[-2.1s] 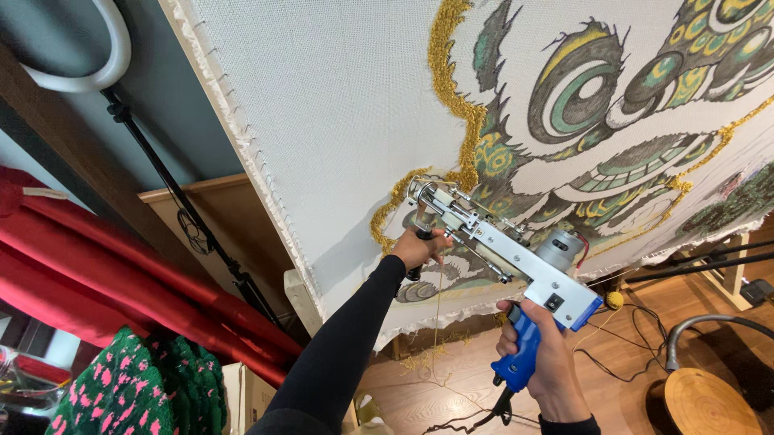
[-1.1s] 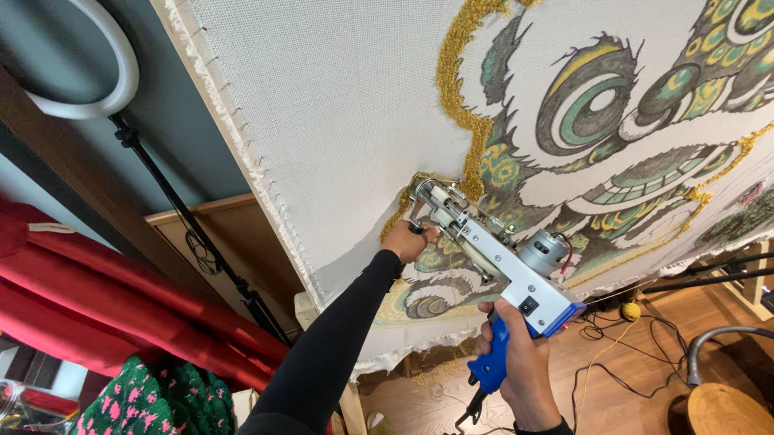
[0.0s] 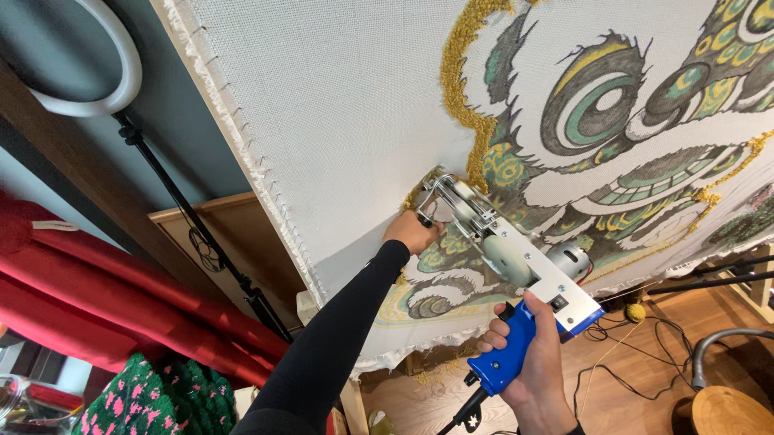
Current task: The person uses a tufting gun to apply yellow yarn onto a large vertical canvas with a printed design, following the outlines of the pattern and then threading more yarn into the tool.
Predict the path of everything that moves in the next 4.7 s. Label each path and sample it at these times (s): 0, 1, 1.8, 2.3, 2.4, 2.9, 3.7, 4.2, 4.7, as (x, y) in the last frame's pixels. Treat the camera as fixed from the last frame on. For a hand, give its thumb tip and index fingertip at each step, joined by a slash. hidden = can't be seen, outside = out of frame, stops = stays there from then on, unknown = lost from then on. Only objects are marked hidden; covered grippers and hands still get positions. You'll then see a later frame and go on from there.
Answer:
tufting gun with blue handle: (522, 260) (584, 292) (549, 279) (516, 263) (516, 262) (529, 258) (590, 293) (566, 290) (557, 284)
strand of yellow yarn: hidden (497, 318) (474, 317) (480, 294) (479, 292) (484, 300) (492, 315) (478, 320) (471, 318)
left hand: (442, 225)/(423, 241) (505, 259)/(498, 260) (472, 257)/(472, 258) (458, 236)/(457, 237) (456, 236)/(452, 235) (455, 223)/(450, 227) (506, 252)/(498, 262) (485, 261)/(486, 257) (481, 257)/(481, 254)
right hand: (531, 296)/(503, 311) (600, 375)/(574, 351) (564, 355)/(541, 337) (512, 327)/(503, 313) (511, 324)/(504, 313) (519, 317)/(511, 311) (600, 373)/(574, 351) (576, 371)/(552, 351) (568, 362)/(546, 343)

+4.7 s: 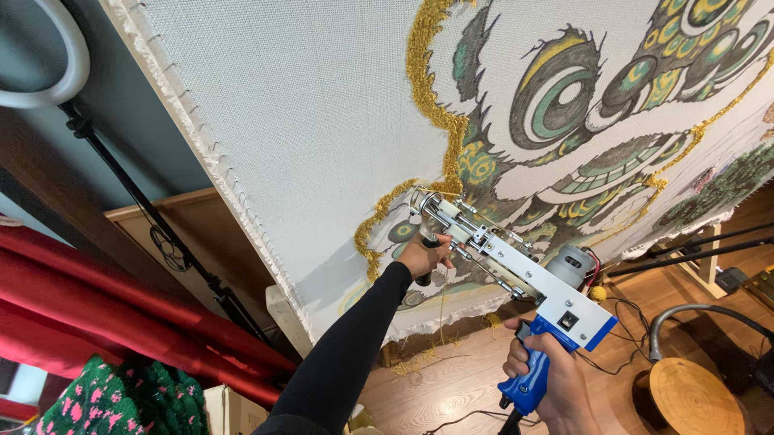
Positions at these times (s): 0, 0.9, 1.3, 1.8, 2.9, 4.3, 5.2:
tufting gun with blue handle: (520, 267) (487, 246) (488, 244) (511, 255) (534, 287) (486, 249) (548, 269)
strand of yellow yarn: (441, 304) (438, 281) hidden hidden (465, 308) hidden hidden
left hand: (449, 245)/(449, 242) (425, 221)/(422, 215) (429, 219)/(424, 221) (447, 225)/(446, 225) (469, 257)/(456, 266) (423, 219)/(423, 226) (472, 236)/(467, 239)
right hand: (530, 340)/(510, 324) (480, 304)/(471, 296) (482, 301)/(474, 295) (509, 318)/(492, 304) (545, 361)/(522, 341) (483, 307)/(474, 301) (560, 342)/(535, 319)

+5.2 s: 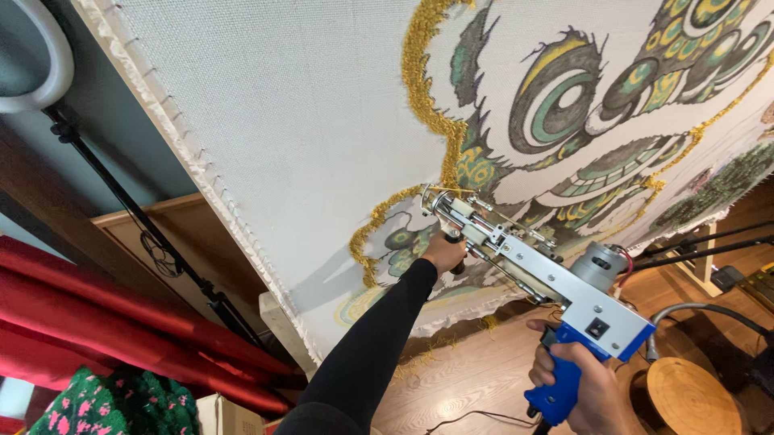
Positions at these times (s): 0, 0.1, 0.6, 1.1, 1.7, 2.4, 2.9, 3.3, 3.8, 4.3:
tufting gun with blue handle: (544, 273) (555, 275) (542, 287) (529, 278) (491, 258) (501, 254) (537, 268) (593, 274) (585, 289) (417, 301)
strand of yellow yarn: hidden hidden hidden (454, 296) hidden hidden hidden hidden (480, 309) (401, 347)
left hand: (467, 239)/(462, 242) (475, 241)/(472, 239) (461, 257)/(464, 256) (454, 252)/(454, 251) (430, 232)/(428, 228) (438, 226)/(427, 230) (467, 238)/(457, 231) (496, 247)/(496, 248) (472, 275)/(469, 269) (347, 296)/(347, 295)
right hand: (557, 349)/(531, 325) (569, 352)/(543, 328) (557, 362)/(532, 337) (543, 351)/(520, 331) (489, 318)/(474, 301) (498, 315)/(486, 308) (547, 337)/(523, 317) (626, 347)/(590, 326) (494, 324)/(493, 306) outside

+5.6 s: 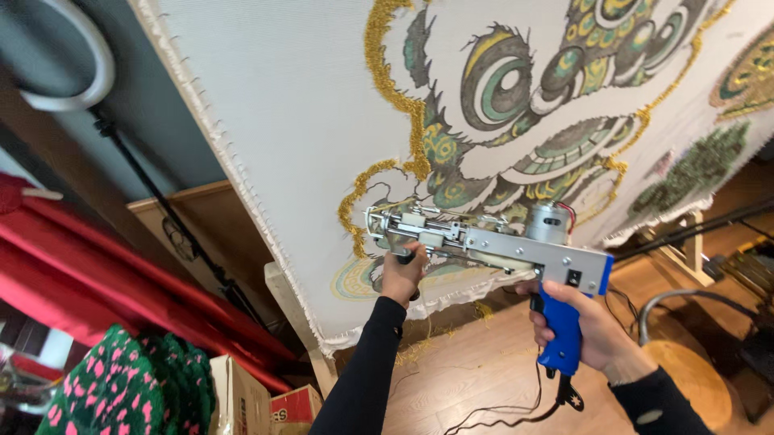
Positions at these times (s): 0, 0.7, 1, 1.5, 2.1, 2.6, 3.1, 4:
tufting gun with blue handle: (514, 251) (519, 226) (487, 267) (474, 323) (590, 315) (633, 293) (637, 275) (669, 280)
strand of yellow yarn: (427, 308) (428, 289) (428, 295) (509, 281) (632, 235) (714, 209) (734, 214) (727, 191)
left hand: (425, 248)/(424, 247) (440, 226)/(443, 230) (426, 237)/(424, 233) (502, 255)/(507, 264) (609, 253)/(613, 262) (658, 234)/(657, 234) (678, 230)/(680, 230) (669, 225)/(672, 226)
right hand: (550, 286)/(523, 295) (543, 259)/(525, 268) (539, 311)/(515, 278) (507, 267)/(497, 266) (655, 216)/(644, 214) (735, 191)/(724, 195) (757, 201)/(740, 205) (742, 195)/(730, 192)

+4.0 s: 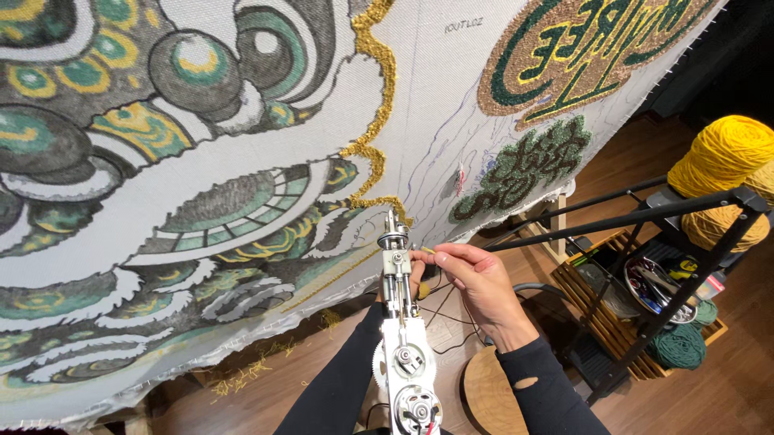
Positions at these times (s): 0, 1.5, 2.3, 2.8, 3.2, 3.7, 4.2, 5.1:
tufting gun with blue handle: (406, 344) (423, 322) (446, 305) (445, 304) (445, 305) (436, 306) (429, 303) (422, 308)
strand of yellow yarn: (428, 251) (439, 236) (439, 226) (438, 225) (436, 225) (426, 225) (416, 221) (408, 228)
small pink wire needle threader: (460, 179) (460, 179) (432, 182) (434, 188) (434, 186) (427, 187) (452, 169) (439, 173)
left hand: (421, 263)/(427, 262) (417, 237)/(432, 239) (423, 228)/(435, 225) (417, 224)/(430, 226) (423, 226)/(437, 221) (409, 230)/(418, 228) (394, 222)/(415, 212) (387, 231)/(400, 218)
right hand: (442, 259)/(434, 251) (441, 230)/(434, 231) (439, 180)/(435, 179) (438, 184)/(431, 183) (446, 181)/(433, 171) (437, 177)/(426, 175) (459, 156)/(450, 155) (455, 166)/(440, 164)

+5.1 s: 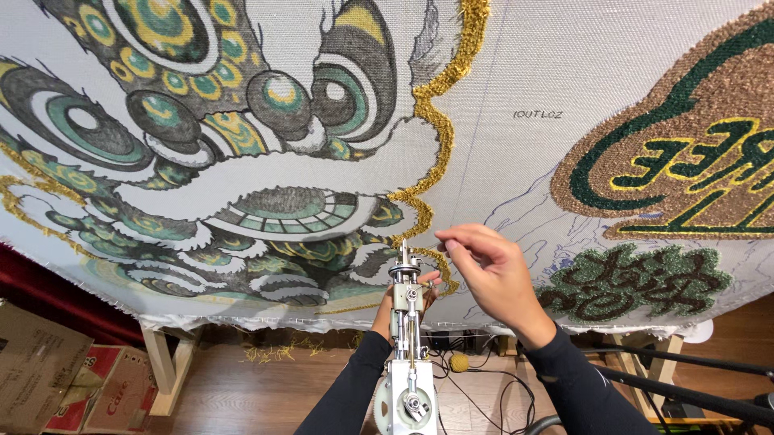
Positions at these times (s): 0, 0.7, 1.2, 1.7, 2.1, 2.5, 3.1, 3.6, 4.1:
strand of yellow yarn: (434, 286) (433, 286) (431, 285) (431, 284) (428, 285) (428, 285) (417, 270) (418, 276) (433, 282)
small pink wire needle threader: (440, 245) (427, 244) (422, 243) (439, 266) (428, 285) (431, 286) (376, 257) (375, 265) (451, 292)
left hand: (412, 279)/(433, 273) (413, 284)/(429, 273) (410, 280)/(429, 274) (404, 280)/(425, 271) (411, 284)/(426, 272) (409, 282)/(424, 273) (396, 280)/(415, 282) (393, 280)/(409, 288) (412, 286)/(432, 290)
right hand: (451, 246)/(438, 237) (434, 236)/(421, 230) (431, 248)/(424, 229) (450, 271)/(443, 255) (440, 294)/(437, 275) (444, 298)/(442, 277) (425, 259)/(418, 246) (408, 257)/(401, 250) (428, 264)/(417, 262)

